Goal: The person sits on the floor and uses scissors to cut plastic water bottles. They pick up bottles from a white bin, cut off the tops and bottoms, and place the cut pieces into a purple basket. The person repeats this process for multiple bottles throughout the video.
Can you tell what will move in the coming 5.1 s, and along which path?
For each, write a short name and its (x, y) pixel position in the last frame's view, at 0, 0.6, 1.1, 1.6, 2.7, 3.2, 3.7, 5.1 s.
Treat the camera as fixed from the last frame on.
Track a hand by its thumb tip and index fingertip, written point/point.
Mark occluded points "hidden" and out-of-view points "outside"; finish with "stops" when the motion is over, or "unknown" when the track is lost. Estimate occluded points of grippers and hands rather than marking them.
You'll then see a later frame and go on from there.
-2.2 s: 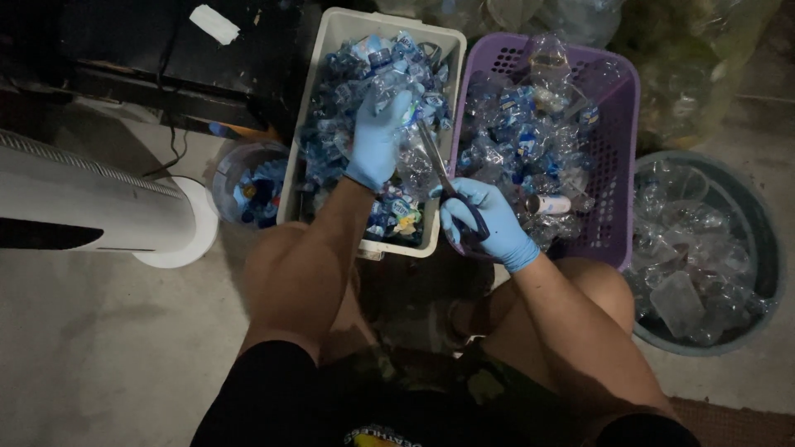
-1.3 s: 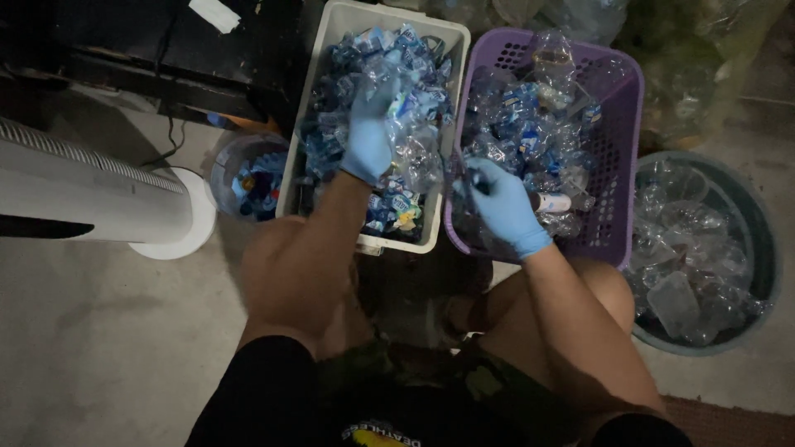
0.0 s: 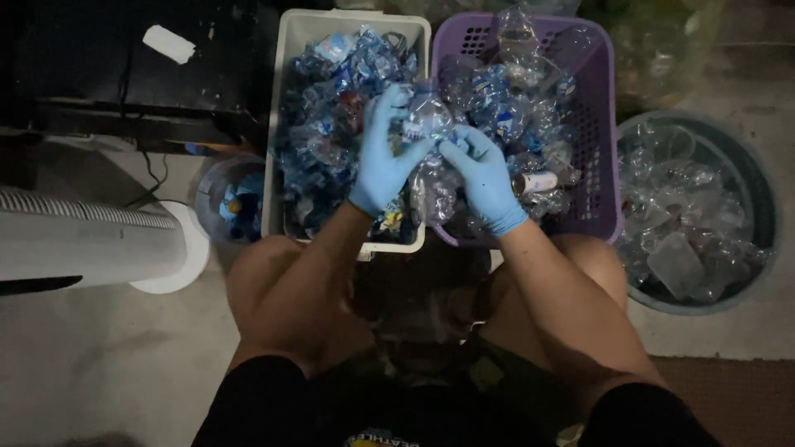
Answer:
clear plastic water bottle: (431, 151) (448, 157) (447, 155) (445, 156) (442, 157) (444, 151) (444, 154) (449, 148)
left hand: (432, 135)/(400, 89) (433, 145)/(431, 141) (427, 146)/(426, 141) (430, 144)/(427, 141) (424, 145)/(424, 144) (434, 142)/(432, 135) (434, 146)/(431, 144) (434, 148)/(425, 134)
right hand: (440, 140)/(446, 124) (452, 140)/(462, 135) (452, 138)/(462, 134) (452, 144)/(463, 141) (454, 146)/(462, 141) (456, 133)/(463, 133) (456, 145)/(468, 139) (427, 176)/(479, 109)

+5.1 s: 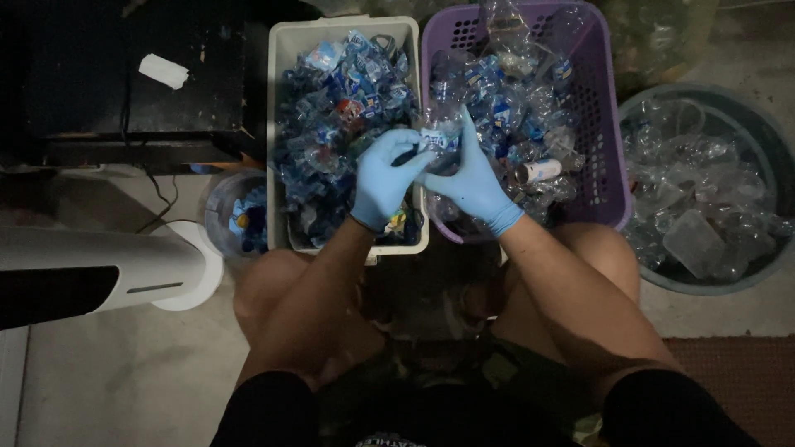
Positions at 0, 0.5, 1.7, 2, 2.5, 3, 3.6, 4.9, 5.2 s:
clear plastic water bottle: (441, 147) (429, 145) (440, 137) (435, 143) (437, 141) (431, 142) (438, 138) (394, 166) (392, 166)
left hand: (425, 147)/(416, 134) (403, 131)/(405, 132) (420, 144)/(412, 142) (430, 151)/(418, 125) (421, 143)/(417, 132) (425, 152)/(419, 142) (348, 110)/(329, 116) (403, 139)/(393, 128) (398, 130)/(390, 132)
right hand: (421, 176)/(468, 103) (420, 179)/(441, 111) (428, 154)/(459, 99) (418, 180)/(431, 117) (418, 161)/(438, 130) (426, 177)/(435, 137) (431, 167)/(443, 127) (395, 214)/(403, 182) (396, 217)/(398, 189)

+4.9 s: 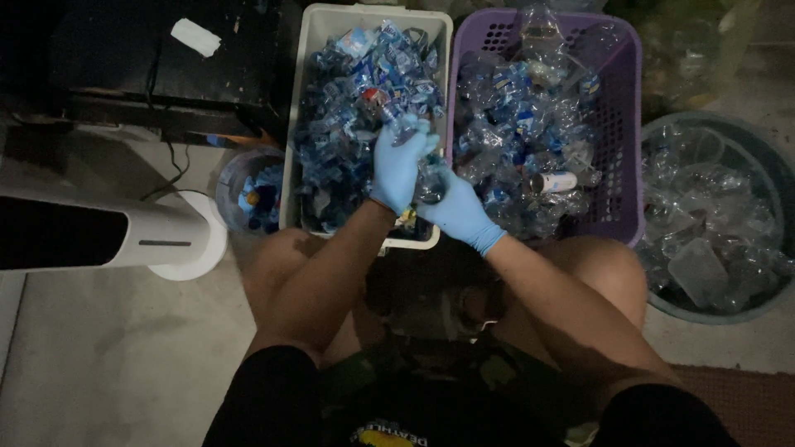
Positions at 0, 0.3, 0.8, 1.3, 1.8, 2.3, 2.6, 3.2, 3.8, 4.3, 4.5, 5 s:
clear plastic water bottle: (415, 159) (413, 158) (408, 179) (410, 187) (420, 172) (418, 173) (408, 172) (401, 184) (431, 158) (640, 107) (712, 168) (702, 256)
left hand: (427, 133)/(418, 120) (424, 123)/(416, 124) (410, 145)/(408, 150) (408, 152)/(406, 155) (411, 105)/(424, 114) (423, 125)/(425, 112) (399, 135)/(399, 131) (390, 134)/(391, 141) (411, 97)/(428, 100) (477, 194)/(444, 150) (467, 196)/(445, 158) (476, 195)/(458, 163)
right hand: (410, 207)/(421, 176) (411, 209)/(416, 182) (393, 208)/(403, 198) (420, 210)/(423, 196) (430, 176)/(407, 190) (405, 211)/(400, 191) (407, 204)/(407, 193) (420, 199)/(421, 194) (427, 196)/(445, 176) (630, 157)/(644, 137) (709, 206)/(714, 198) (709, 295)/(716, 281)

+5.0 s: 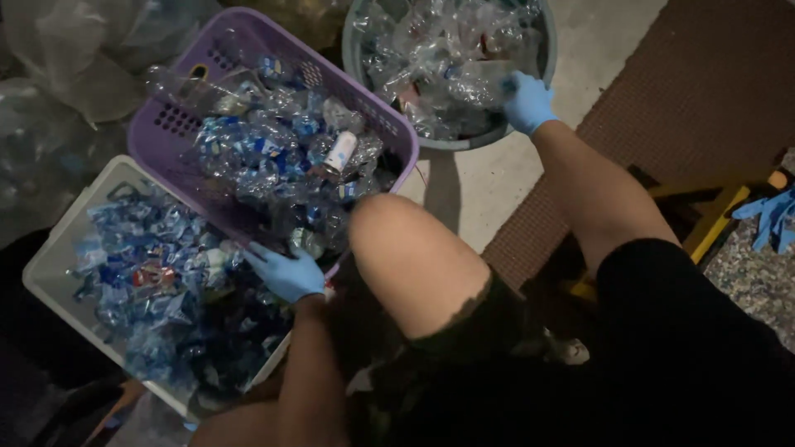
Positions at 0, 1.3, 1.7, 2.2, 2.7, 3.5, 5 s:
clear plastic water bottle: (475, 84) (411, 96) hidden hidden hidden hidden hidden
small bottle with white label: (340, 153) (340, 153) (323, 157) (329, 153) (351, 87) (489, 73) (485, 82)
left hand: (291, 245)/(251, 245) (283, 258)/(271, 239) (278, 257)/(266, 239) (283, 259)/(270, 242) (282, 262)/(268, 238) (283, 256)/(275, 242) (283, 259)/(272, 248)
right hand: (509, 103)/(502, 88) (426, 101)/(412, 83) (337, 166)/(324, 157) (334, 168)/(325, 147) (333, 91)/(351, 78) (466, 76)/(501, 63) (294, 205)/(298, 183)

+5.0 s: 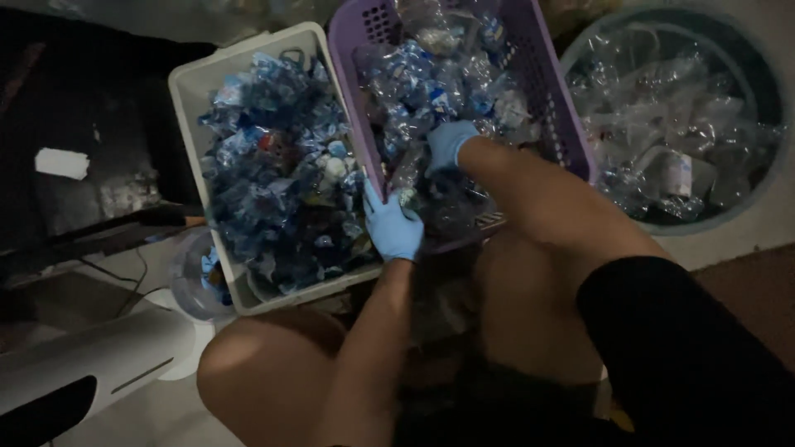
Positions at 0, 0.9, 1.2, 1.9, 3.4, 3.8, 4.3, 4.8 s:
dark-handled scissors: hidden (375, 259) (375, 259) hidden hidden (362, 196) (351, 199) (299, 229)
clear plastic water bottle: (414, 168) (362, 161) (349, 186) (370, 169) (270, 148) (266, 140) (244, 135) (269, 127)
left hand: (403, 213)/(399, 197) (375, 185)/(367, 172) (318, 174)/(313, 131) (390, 215)/(380, 174) (282, 150)/(233, 136) (255, 153)/(242, 131) (261, 150)/(219, 126) (290, 163)/(250, 131)
right hand: (426, 168)/(439, 150) (384, 163)/(398, 127) (361, 203)/(378, 146) (369, 92)/(376, 77) (379, 244)/(389, 243) (386, 216)/(381, 208) (386, 196)/(359, 175) (340, 201)/(329, 204)

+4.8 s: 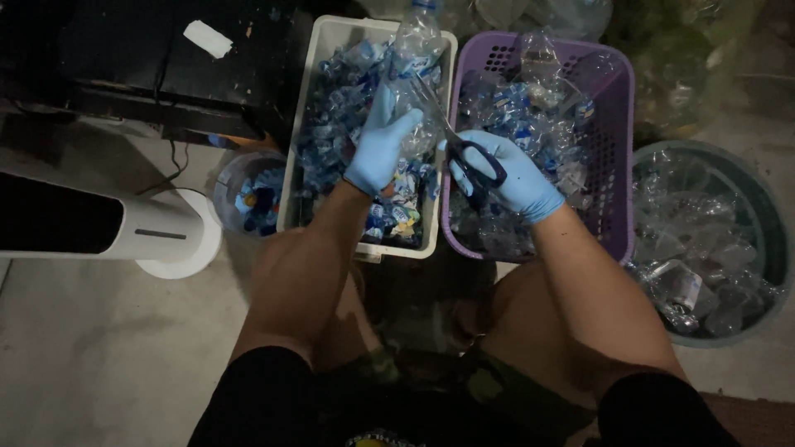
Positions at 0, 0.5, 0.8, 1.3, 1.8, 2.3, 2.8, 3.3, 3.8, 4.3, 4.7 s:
dark-handled scissors: (453, 142) (450, 141) (449, 142) (468, 132) (435, 199) (435, 227) stops
clear plastic water bottle: (417, 77) (418, 80) (417, 78) (396, 77) (403, 82) (458, 137) (462, 141) (461, 145) (464, 148) (471, 148) (471, 141)
left hand: (418, 112)/(392, 75) (419, 111)/(396, 79) (417, 110)/(384, 85) (384, 104)/(379, 77) (387, 101)/(394, 86) (460, 134)/(443, 117) (451, 131)/(451, 123) (446, 131)/(445, 127) (424, 115)/(426, 119) (457, 142)/(442, 101) (442, 130)/(441, 122)
right hand: (463, 149)/(445, 152) (452, 149)/(442, 152) (447, 154)/(439, 153) (464, 144)/(458, 130) (448, 208)/(446, 209) (463, 122)/(474, 92) (462, 122)/(476, 114) (461, 122)/(475, 122) (462, 121)/(466, 109) (468, 125)/(470, 111) (468, 122)/(489, 111)

